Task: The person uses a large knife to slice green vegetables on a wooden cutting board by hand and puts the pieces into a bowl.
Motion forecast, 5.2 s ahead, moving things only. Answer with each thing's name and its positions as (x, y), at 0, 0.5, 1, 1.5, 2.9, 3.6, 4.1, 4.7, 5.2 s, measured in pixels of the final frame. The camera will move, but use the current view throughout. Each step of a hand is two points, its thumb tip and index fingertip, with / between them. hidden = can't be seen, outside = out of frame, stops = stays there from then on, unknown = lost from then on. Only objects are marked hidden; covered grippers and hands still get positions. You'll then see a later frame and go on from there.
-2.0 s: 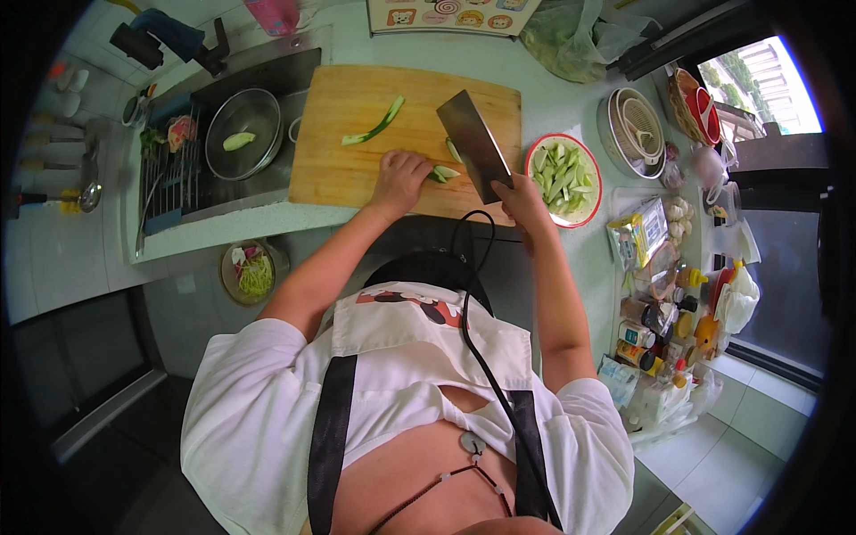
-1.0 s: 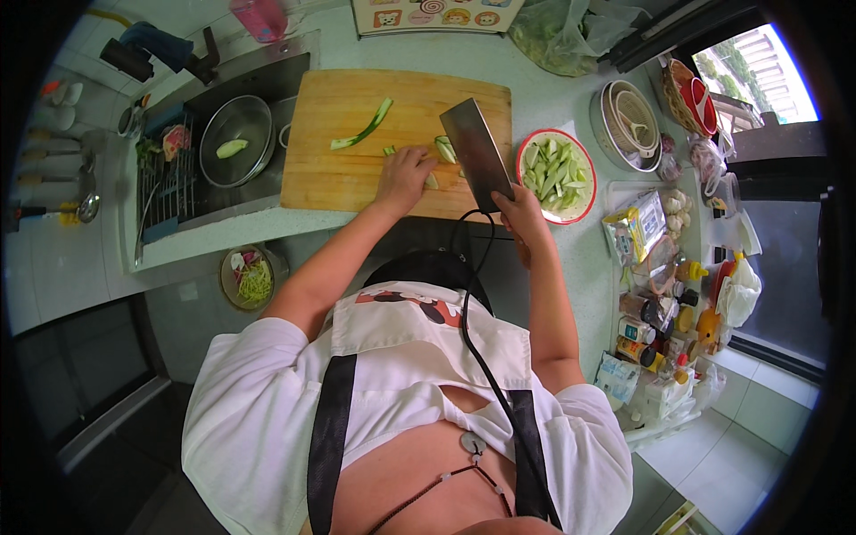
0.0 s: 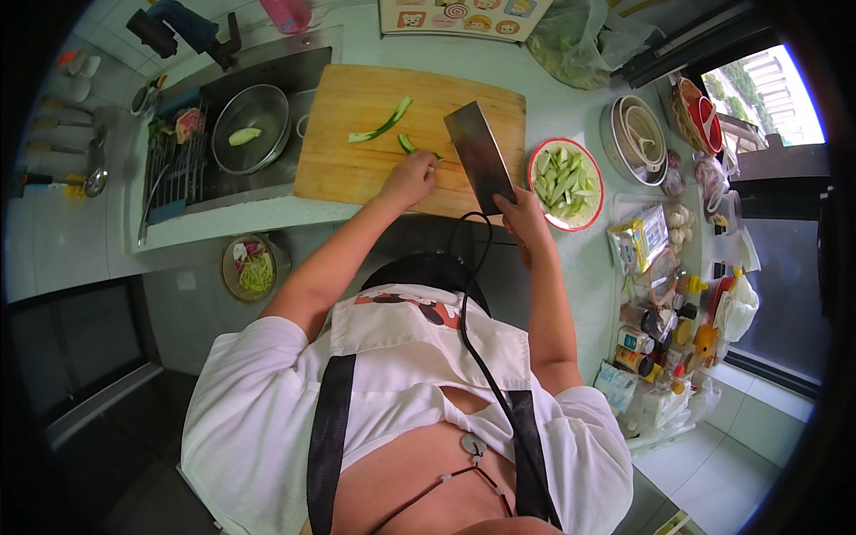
large steel cleaver: (481, 158) (448, 157) (409, 167) (404, 172) (392, 166) (435, 156) (390, 152) (309, 164) (437, 164)
small pale green vegetable piece: (429, 171) (387, 163) (382, 170) (385, 172) (387, 180) (386, 162) hidden hidden hidden
left hand: (432, 175)/(435, 165) (386, 165)/(389, 158) (367, 170)/(365, 162) (379, 174)/(378, 170) (385, 183)/(380, 169) (378, 180)/(384, 173) (315, 189)/(317, 185) (205, 253)/(204, 248) (358, 178)/(361, 167)
right hand: (495, 197)/(497, 201) (466, 199)/(470, 203) (438, 204)/(442, 198) (428, 208)/(435, 205) (411, 204)/(418, 187) (448, 200)/(456, 199) (409, 191)/(419, 188) (338, 204)/(348, 197) (450, 214)/(456, 214)

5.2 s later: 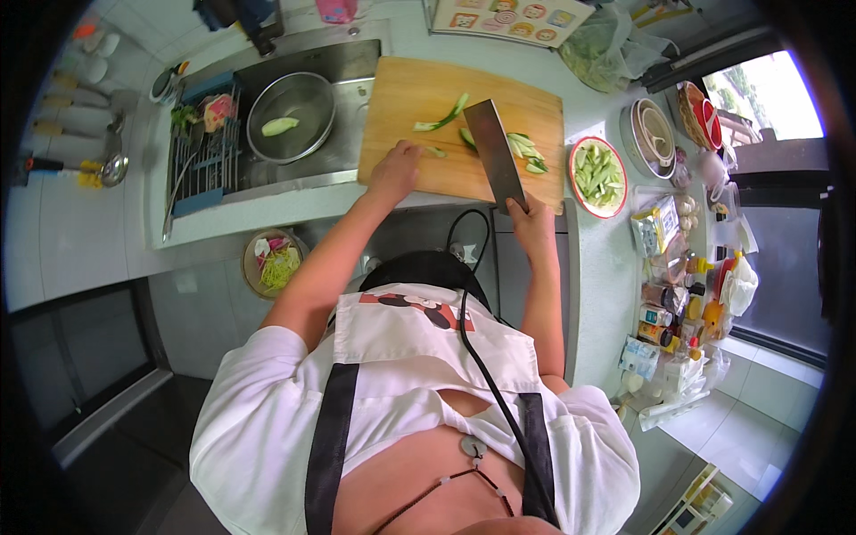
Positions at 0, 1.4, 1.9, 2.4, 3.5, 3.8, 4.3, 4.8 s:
large steel cleaver: (496, 156) (506, 165) (509, 158) (499, 167) (498, 166) (490, 160) (498, 166) (478, 152)
short dark green vegetable strip: (467, 139) (486, 144) (483, 148) (483, 154) (485, 157) (474, 158) (485, 161) hidden
left hand: (414, 167)/(417, 157) (472, 160)/(478, 151) (468, 163)/(476, 153) (466, 165)/(474, 156) (467, 162)/(475, 154) (454, 163)/(461, 155) stops
right hand: (509, 202)/(512, 202) (537, 197)/(536, 189) (529, 190)/(533, 188) (525, 200)/(532, 200) (519, 199)/(529, 200) (512, 193)/(520, 191) (524, 197)/(535, 199) (503, 186)/(514, 186)

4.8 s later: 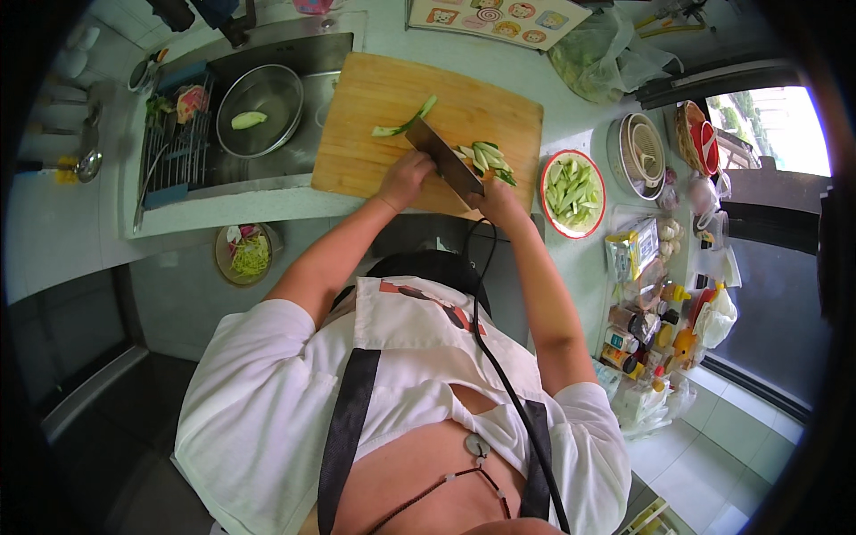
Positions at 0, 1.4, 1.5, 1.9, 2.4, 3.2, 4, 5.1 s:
large steel cleaver: (445, 160) (458, 169) (454, 170) (444, 165) (445, 167) (438, 167) (481, 169) (460, 169)
long curved green vegetable strip: (408, 124) (429, 162) (427, 162) (424, 163) (422, 163) (411, 163) (432, 163) hidden
left hand: (425, 171)/(432, 165) (411, 170)/(420, 160) (413, 169)/(422, 159) (413, 170)/(421, 162) (411, 169)/(418, 160) (401, 163)/(405, 157) (417, 163)/(426, 156) (423, 173)/(431, 166)
right hand: (467, 198)/(481, 198) (488, 199)/(494, 195) (489, 199)/(493, 194) (478, 192)/(485, 189) (474, 199)/(485, 197) (465, 202)/(475, 205) (496, 207)/(502, 206) (481, 205)/(491, 202)

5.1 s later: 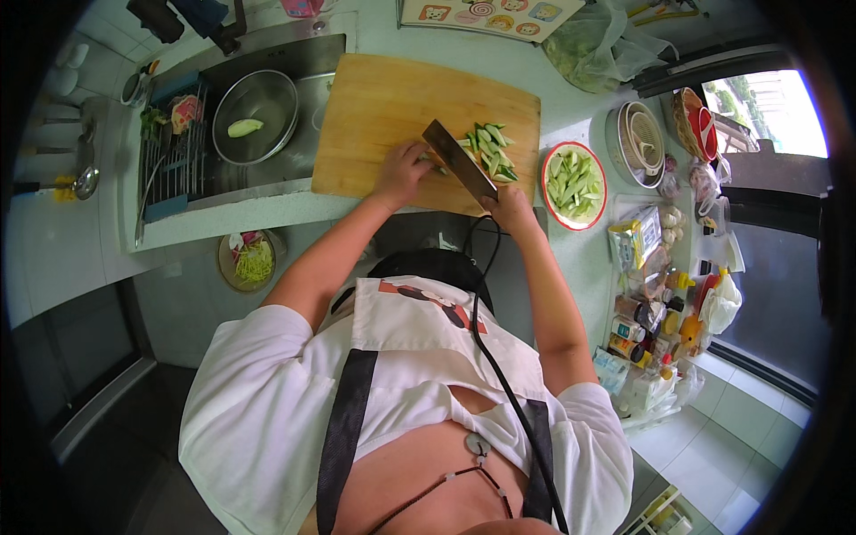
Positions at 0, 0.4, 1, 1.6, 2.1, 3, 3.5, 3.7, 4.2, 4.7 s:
large steel cleaver: (461, 165) (464, 176) (450, 168) (453, 173) (446, 158) (451, 159) (538, 175) (538, 182) (498, 166) (512, 168)
pile of green vegetable slices: (490, 151) (490, 151) (490, 151) (490, 151) (490, 151) (490, 151) (490, 151) (494, 151) (490, 123) (517, 132)
left hand: (424, 170)/(431, 163) (419, 168)/(426, 159) (419, 169)/(426, 160) (414, 172)/(422, 164) (415, 172)/(421, 166) (410, 164)/(413, 158) (444, 165)/(441, 141) (471, 177)/(464, 138) (508, 169)/(502, 133) (518, 167)/(523, 147)
right hand: (484, 200)/(494, 196) (491, 212)/(501, 212) (475, 203)/(487, 205) (480, 207)/(491, 205) (468, 195)/(478, 195) (472, 189)/(478, 189) (534, 202)/(539, 205) (533, 207)/(538, 208) (486, 196)/(493, 196) (489, 198)/(495, 196)

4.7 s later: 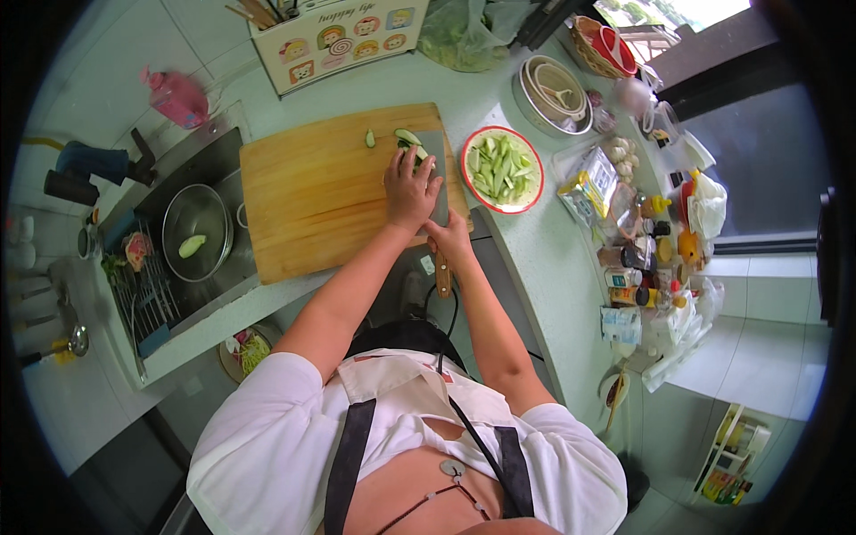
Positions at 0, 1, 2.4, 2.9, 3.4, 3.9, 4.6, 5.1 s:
large steel cleaver: (433, 183) (524, 181) (483, 184) (502, 201) (538, 203) (553, 194) (525, 166) (376, 189)
pile of green vegetable slices: (413, 151) (498, 158) (501, 168) stops
small green vegetable slice: (369, 138) (369, 138) (375, 138) (389, 179) (410, 180) (473, 151) hidden hidden
left hand: (439, 180)/(433, 159) (517, 165)/(515, 154) (376, 144)/(374, 135) (383, 180)/(386, 172) (403, 181)/(401, 174) (463, 157)/(460, 148) (412, 196)/(413, 190) (290, 259)/(290, 253)
right hand: (423, 221)/(429, 217) (522, 213)/(524, 206) (491, 224)/(493, 217) (502, 236)/(507, 233) (532, 238)/(536, 235) (550, 236)/(555, 219) (530, 203)/(531, 202) (400, 205)/(402, 208)

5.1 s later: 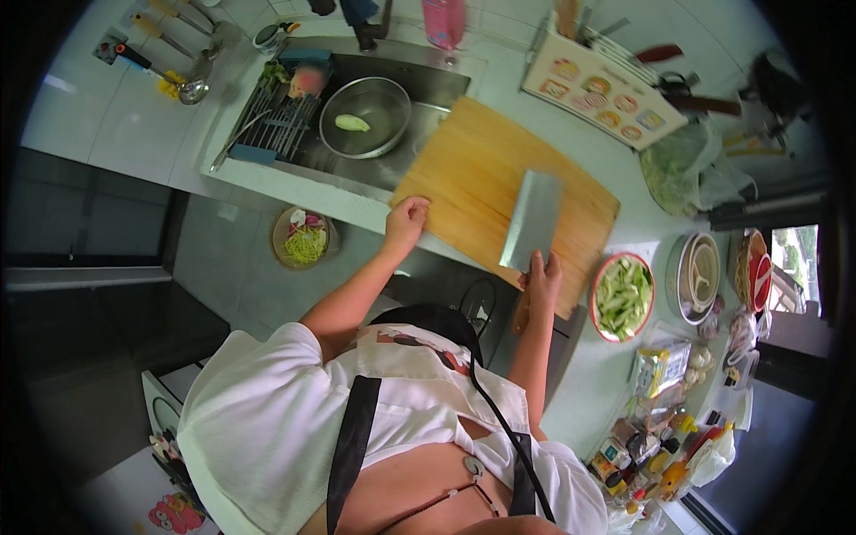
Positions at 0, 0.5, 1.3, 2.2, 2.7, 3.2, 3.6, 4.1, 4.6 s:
large steel cleaver: (532, 223) (499, 184) (493, 188) (492, 189) (486, 191) (482, 191) (488, 200) (535, 235) (570, 248)
peeled pale green vegetable chunk: (352, 123) (363, 129) (375, 122) (359, 116) (356, 100) (356, 113) (364, 129) (478, 177) (532, 229)
left hand: (423, 207)/(427, 202) (352, 134)/(357, 119) (373, 120)/(385, 119) (358, 99)/(366, 105) (357, 90)/(366, 86) (360, 85)/(369, 95) (359, 108)/(368, 115) (471, 192)/(478, 165) (520, 234)/(532, 221)
right hand: (538, 251)/(536, 254) (499, 214)/(495, 220) (490, 217)/(489, 223) (489, 218)/(487, 222) (484, 220)/(482, 225) (481, 221)/(478, 226) (485, 230)/(484, 232) (526, 269)/(530, 270) (568, 297)/(580, 282)

